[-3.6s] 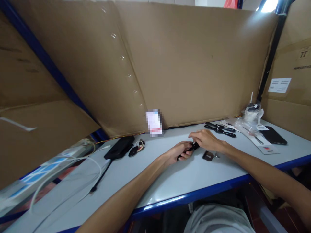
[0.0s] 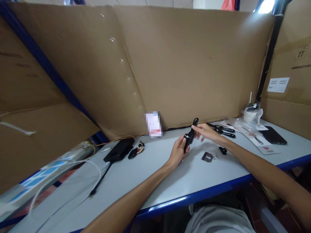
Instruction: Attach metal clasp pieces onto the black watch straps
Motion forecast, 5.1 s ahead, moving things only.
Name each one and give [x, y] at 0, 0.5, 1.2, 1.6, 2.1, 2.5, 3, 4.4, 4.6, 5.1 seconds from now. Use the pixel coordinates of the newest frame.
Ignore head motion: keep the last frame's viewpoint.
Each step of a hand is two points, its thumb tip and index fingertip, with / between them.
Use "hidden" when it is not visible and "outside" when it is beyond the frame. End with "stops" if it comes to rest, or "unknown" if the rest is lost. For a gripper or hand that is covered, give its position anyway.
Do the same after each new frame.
left hand: [189, 136]/[190, 140] [191, 137]/[193, 146] [189, 139]/[193, 147] [190, 140]/[193, 148] [189, 140]/[192, 146] [190, 136]/[190, 145] [190, 138]/[188, 147] [191, 139]/[189, 147] stops
right hand: [191, 126]/[193, 134] [187, 130]/[191, 135] [190, 130]/[191, 136] [189, 131]/[191, 141] [188, 128]/[191, 143] [187, 131]/[192, 138] [188, 132]/[192, 140] [187, 132]/[194, 140] [187, 132]/[193, 140] [188, 129]/[193, 138]

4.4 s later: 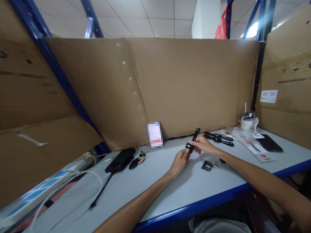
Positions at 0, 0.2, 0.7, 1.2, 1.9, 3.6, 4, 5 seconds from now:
black watch strap: [191, 145] [191, 145] [191, 145] [191, 144] [190, 145] [192, 145] [191, 146] [187, 140]

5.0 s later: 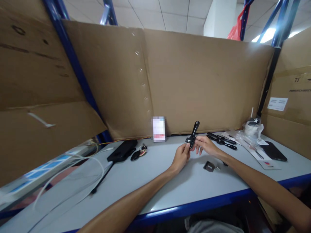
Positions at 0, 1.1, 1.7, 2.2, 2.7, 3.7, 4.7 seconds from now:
right hand: [192, 141]/[193, 145] [197, 140]/[198, 142] [194, 142]/[194, 145] [194, 142]/[196, 145] [195, 140]/[197, 140] [192, 143]/[192, 147] [252, 106]/[243, 110]

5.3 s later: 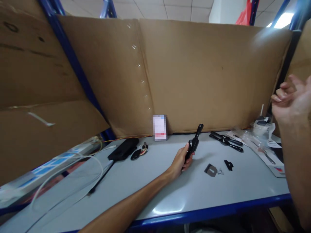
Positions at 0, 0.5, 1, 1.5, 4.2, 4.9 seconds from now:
black watch strap: [193, 144] [187, 145] [186, 140] [242, 115] [216, 148] [216, 148]
left hand: [190, 142]/[194, 154] [188, 148]/[189, 149] [191, 143]/[191, 147] [191, 141]/[194, 148] [188, 144]/[188, 147] [187, 145]/[191, 148]
right hand: outside/[293, 77] [271, 92]/[267, 92] [190, 137]/[191, 141] [243, 107]/[239, 113] [188, 160]/[187, 153] [212, 175]/[218, 166]

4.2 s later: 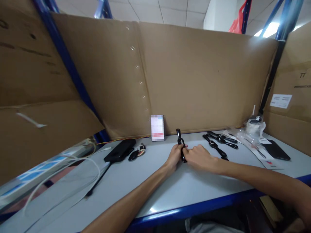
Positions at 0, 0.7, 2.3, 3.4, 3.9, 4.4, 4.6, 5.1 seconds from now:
black watch strap: [181, 144] [182, 145] [183, 142] [184, 141] [184, 141] [188, 143] stops
grey square metal plate: hidden [208, 166] [193, 148] [198, 137] [193, 141] [189, 143] stops
right hand: [187, 158]/[185, 152] [210, 171]/[215, 163] [194, 155]/[192, 147] [196, 141]/[199, 138] [193, 143]/[196, 143] [191, 143]/[194, 146] stops

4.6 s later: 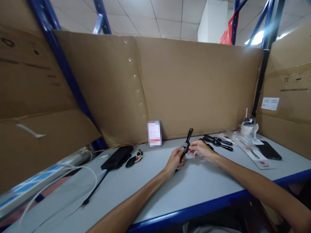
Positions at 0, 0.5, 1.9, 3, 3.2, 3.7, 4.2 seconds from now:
black watch strap: [185, 148] [186, 148] [184, 149] [185, 158] [185, 159] [185, 160] [186, 152]
grey square metal plate: [185, 148] [185, 148] [183, 147] [187, 155] [186, 154] [186, 152] [185, 150]
small black clasp piece: hidden hidden [211, 161] [187, 150] [187, 150] [187, 152] [200, 138]
left hand: [187, 146]/[185, 153] [188, 147]/[185, 153] [185, 148]/[182, 153] [190, 148]/[187, 157] [192, 153]/[187, 159] [192, 153]/[186, 159] [189, 151]/[184, 157]
right hand: [187, 147]/[189, 151] [188, 148]/[189, 150] [211, 159]/[215, 165] [190, 149]/[187, 150] [189, 151]/[187, 150] [190, 151]/[187, 152] [203, 145]/[201, 146]

